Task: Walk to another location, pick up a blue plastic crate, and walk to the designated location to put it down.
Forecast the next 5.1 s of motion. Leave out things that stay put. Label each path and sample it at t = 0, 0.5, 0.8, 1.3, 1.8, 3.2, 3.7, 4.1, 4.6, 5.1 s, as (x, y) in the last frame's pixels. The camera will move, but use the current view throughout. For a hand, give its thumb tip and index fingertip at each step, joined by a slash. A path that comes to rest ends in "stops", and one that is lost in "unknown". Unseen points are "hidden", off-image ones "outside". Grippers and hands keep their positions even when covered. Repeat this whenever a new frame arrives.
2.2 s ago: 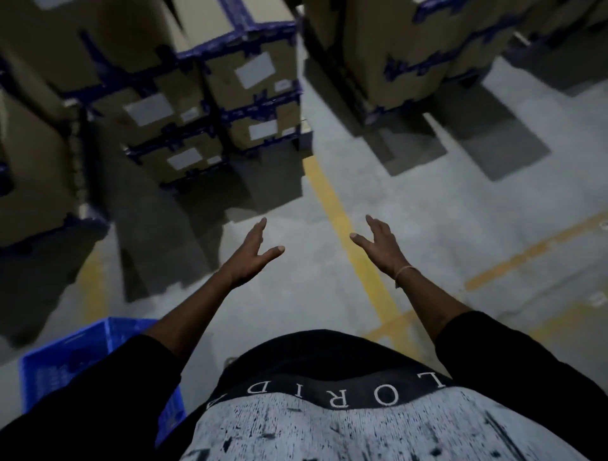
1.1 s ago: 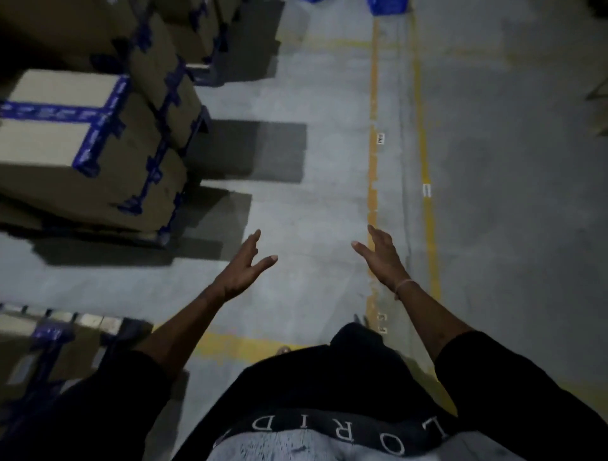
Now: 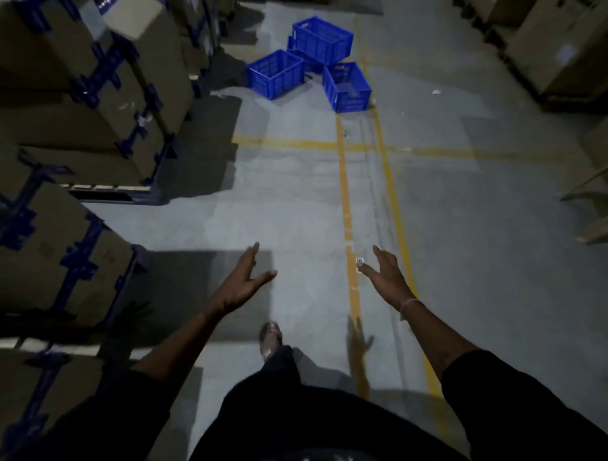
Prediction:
left hand: (275, 271)/(256, 243) (270, 148)/(260, 136) (283, 102)/(272, 95) (300, 47)/(289, 44) (296, 17)/(289, 17) outside outside (313, 7)/(313, 3) (310, 24)/(311, 18) (303, 24)/(308, 21)
right hand: (358, 263)/(373, 247) (332, 151)/(348, 150) (338, 109)/(350, 110) (345, 49)/(356, 51) (339, 23)/(350, 26) outside outside (337, 15)/(345, 18) (340, 39)/(346, 34) (342, 40)/(347, 33)

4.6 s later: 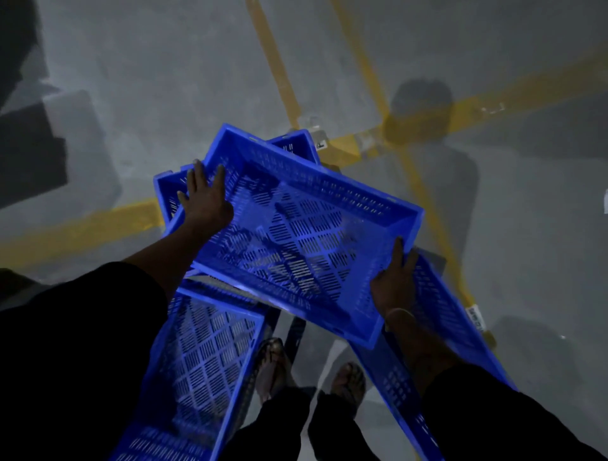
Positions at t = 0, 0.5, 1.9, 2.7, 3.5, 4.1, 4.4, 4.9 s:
blue perforated plastic crate: (295, 236) (303, 239) outside outside hidden hidden hidden hidden
left hand: (227, 206)/(218, 168) (201, 215)/(210, 180) outside/(455, 368) unknown

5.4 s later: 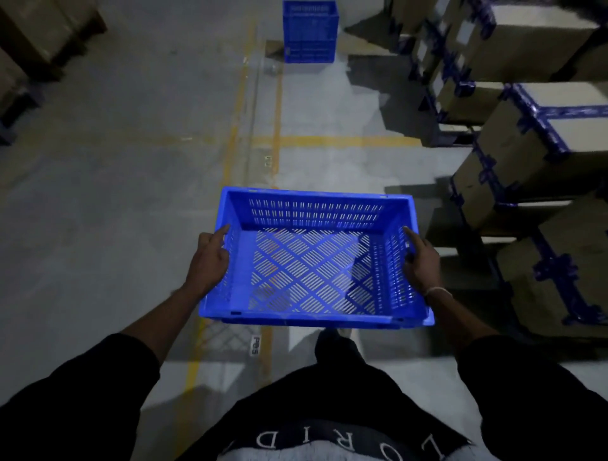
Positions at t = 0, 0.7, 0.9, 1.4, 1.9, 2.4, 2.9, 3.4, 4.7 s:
blue perforated plastic crate: (316, 258) (325, 108) (316, 80) (314, 34) outside outside outside outside outside
left hand: (222, 252)/(226, 227) (257, 114)/(259, 97) (253, 86)/(256, 72) (261, 39)/(263, 28) outside outside outside outside outside
right hand: (407, 260)/(405, 231) (391, 112)/(388, 93) (377, 84)/(375, 68) (365, 39)/(364, 27) outside outside outside outside outside

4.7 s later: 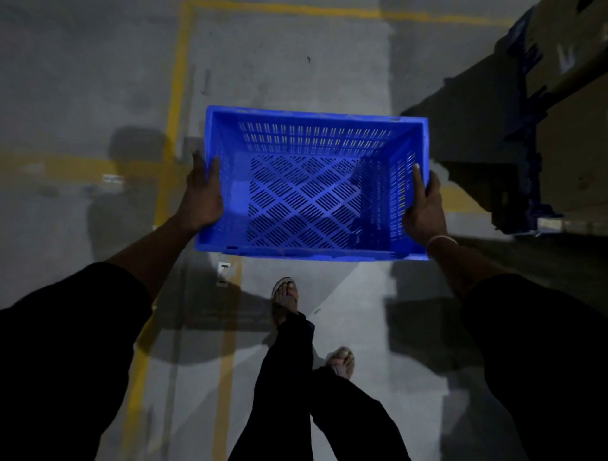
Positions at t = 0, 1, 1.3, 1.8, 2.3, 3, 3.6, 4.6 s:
blue perforated plastic crate: (314, 184) (315, 187) (330, 209) (330, 209) (330, 209) hidden hidden hidden
left hand: (220, 194)/(214, 161) (249, 221)/(230, 176) (302, 287)/(295, 232) (433, 394)/(450, 316) outside outside outside unknown
right hand: (407, 209)/(418, 167) (390, 232)/(413, 196) (425, 296)/(454, 258) outside outside outside outside unknown

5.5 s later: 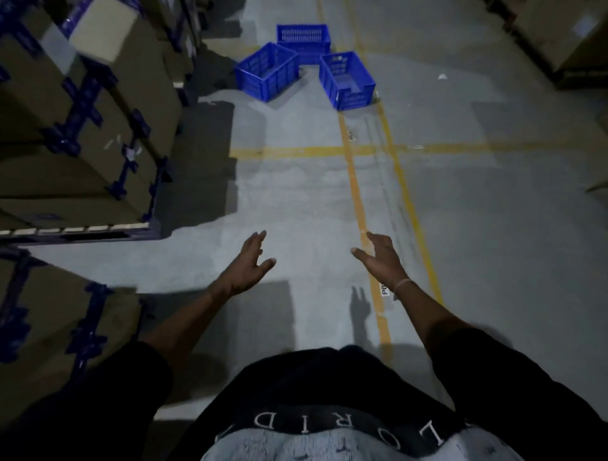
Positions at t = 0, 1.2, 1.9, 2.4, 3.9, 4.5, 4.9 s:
blue perforated plastic crate: (267, 71) (267, 71) (267, 71) (267, 71) (267, 71) (268, 70) (263, 44)
left hand: (273, 260)/(263, 233) (301, 64)/(291, 57) (288, 13)/(279, 8) outside (260, 42)/(251, 48) (255, 71)/(246, 71) (249, 46)/(240, 45)
right hand: (353, 249)/(368, 235) (349, 56)/(357, 53) (328, 1)/outside outside (280, 29)/(279, 30) (280, 51)/(278, 48) (279, 21)/(273, 20)

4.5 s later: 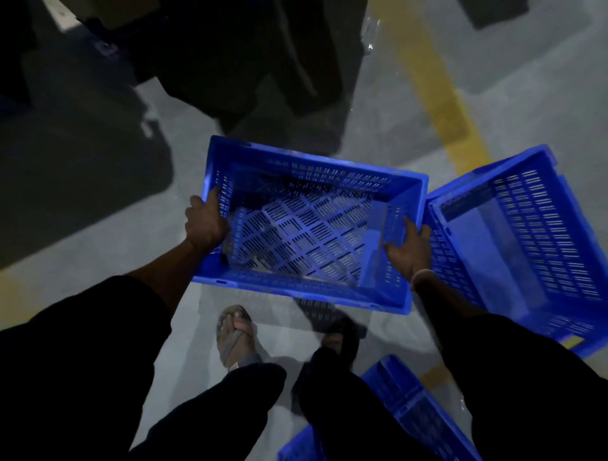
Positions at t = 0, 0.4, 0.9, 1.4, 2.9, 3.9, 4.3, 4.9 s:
left hand: (223, 221)/(216, 189) (145, 222)/(145, 169) unknown
right hand: (384, 240)/(405, 219) (440, 247)/(451, 201) unknown

